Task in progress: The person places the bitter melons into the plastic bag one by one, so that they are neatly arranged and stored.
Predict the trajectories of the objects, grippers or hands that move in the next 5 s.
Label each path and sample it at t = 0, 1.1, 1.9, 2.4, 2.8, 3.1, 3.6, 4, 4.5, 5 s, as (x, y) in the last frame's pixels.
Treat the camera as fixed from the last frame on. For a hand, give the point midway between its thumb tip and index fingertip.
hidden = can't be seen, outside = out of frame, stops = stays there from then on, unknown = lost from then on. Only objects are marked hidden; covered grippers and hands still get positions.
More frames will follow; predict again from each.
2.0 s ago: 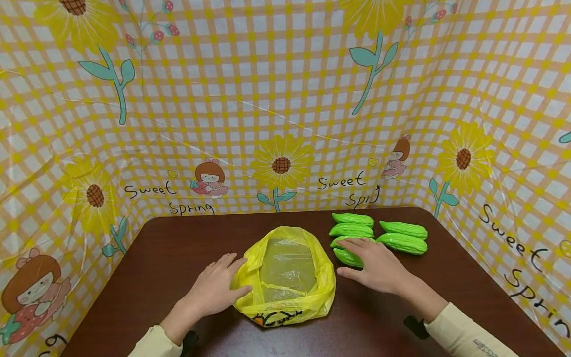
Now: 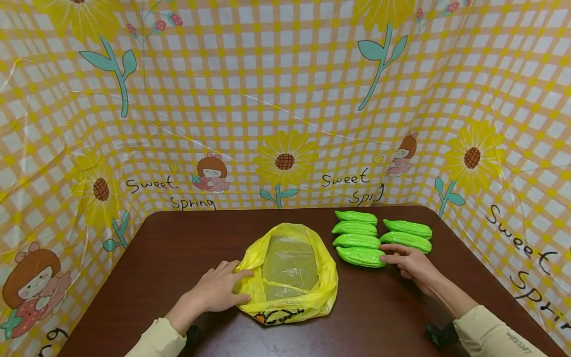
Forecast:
green bitter melon: (361, 257) (362, 257) (361, 257) (351, 251) (335, 242) (321, 237) (308, 233) (297, 236) (293, 240) (291, 241)
right hand: (394, 249) (393, 254) (392, 253) (383, 246) (366, 237) (352, 232) (338, 228) (327, 230) (320, 233) (318, 235)

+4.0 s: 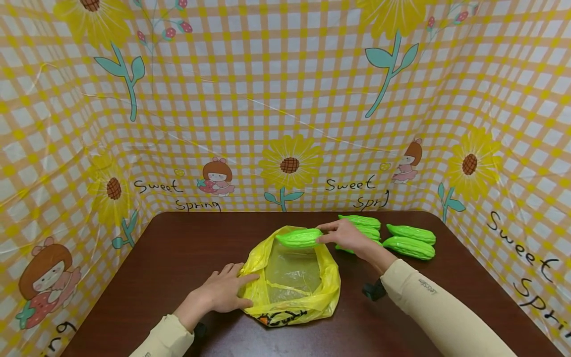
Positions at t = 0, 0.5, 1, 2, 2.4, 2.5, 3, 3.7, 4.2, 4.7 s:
right hand: (330, 232) (323, 236) (321, 238) (321, 239) (327, 237) (331, 237) (343, 237) (366, 236) (379, 239) (387, 240)

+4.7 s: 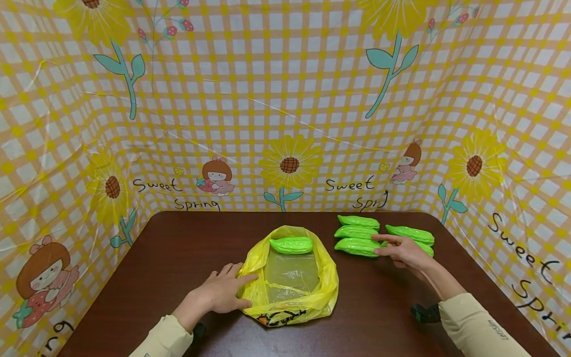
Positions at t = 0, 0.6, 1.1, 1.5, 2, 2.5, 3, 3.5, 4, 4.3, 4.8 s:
green bitter melon: (359, 247) (359, 247) (359, 247) (358, 247) (358, 247) (359, 249) (358, 247) (350, 242) (337, 240) (329, 240) (315, 242)
right hand: (386, 241) (390, 242) (388, 243) (387, 244) (387, 244) (387, 245) (387, 244) (378, 238) (365, 235) (358, 235) (343, 236)

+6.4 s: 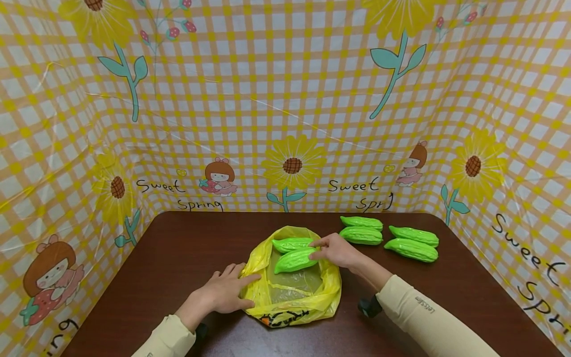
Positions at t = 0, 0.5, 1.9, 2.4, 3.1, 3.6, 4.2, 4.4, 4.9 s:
right hand: (323, 250) (325, 250) (338, 249) (355, 247) (388, 244) (407, 243) (424, 245) (430, 246) (438, 245)

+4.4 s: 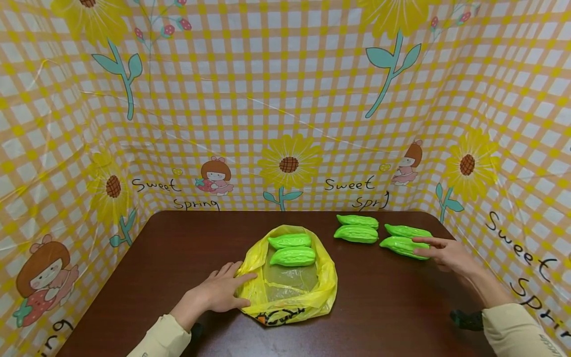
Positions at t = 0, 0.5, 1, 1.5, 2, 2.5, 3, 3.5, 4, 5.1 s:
green bitter melon: (407, 248) (407, 248) (407, 248) (407, 248) (407, 248) (407, 249) (407, 250) (408, 251) (399, 247) (356, 243)
right hand: (425, 244) (433, 243) (433, 244) (431, 244) (436, 247) (437, 248) (435, 247) (438, 248) (428, 242) (385, 237)

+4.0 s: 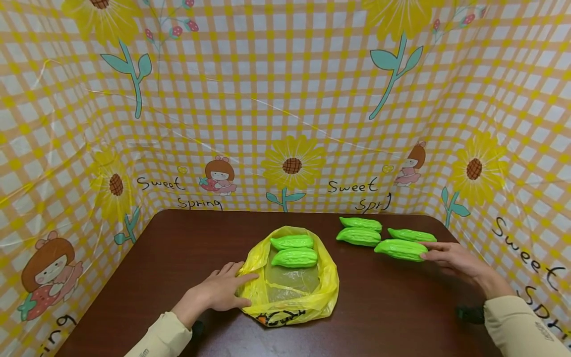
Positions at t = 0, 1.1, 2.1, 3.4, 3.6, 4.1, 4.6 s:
green bitter melon: (402, 250) (358, 245) (315, 254) (299, 271) stops
right hand: (431, 246) (388, 239) (343, 248) (327, 264) stops

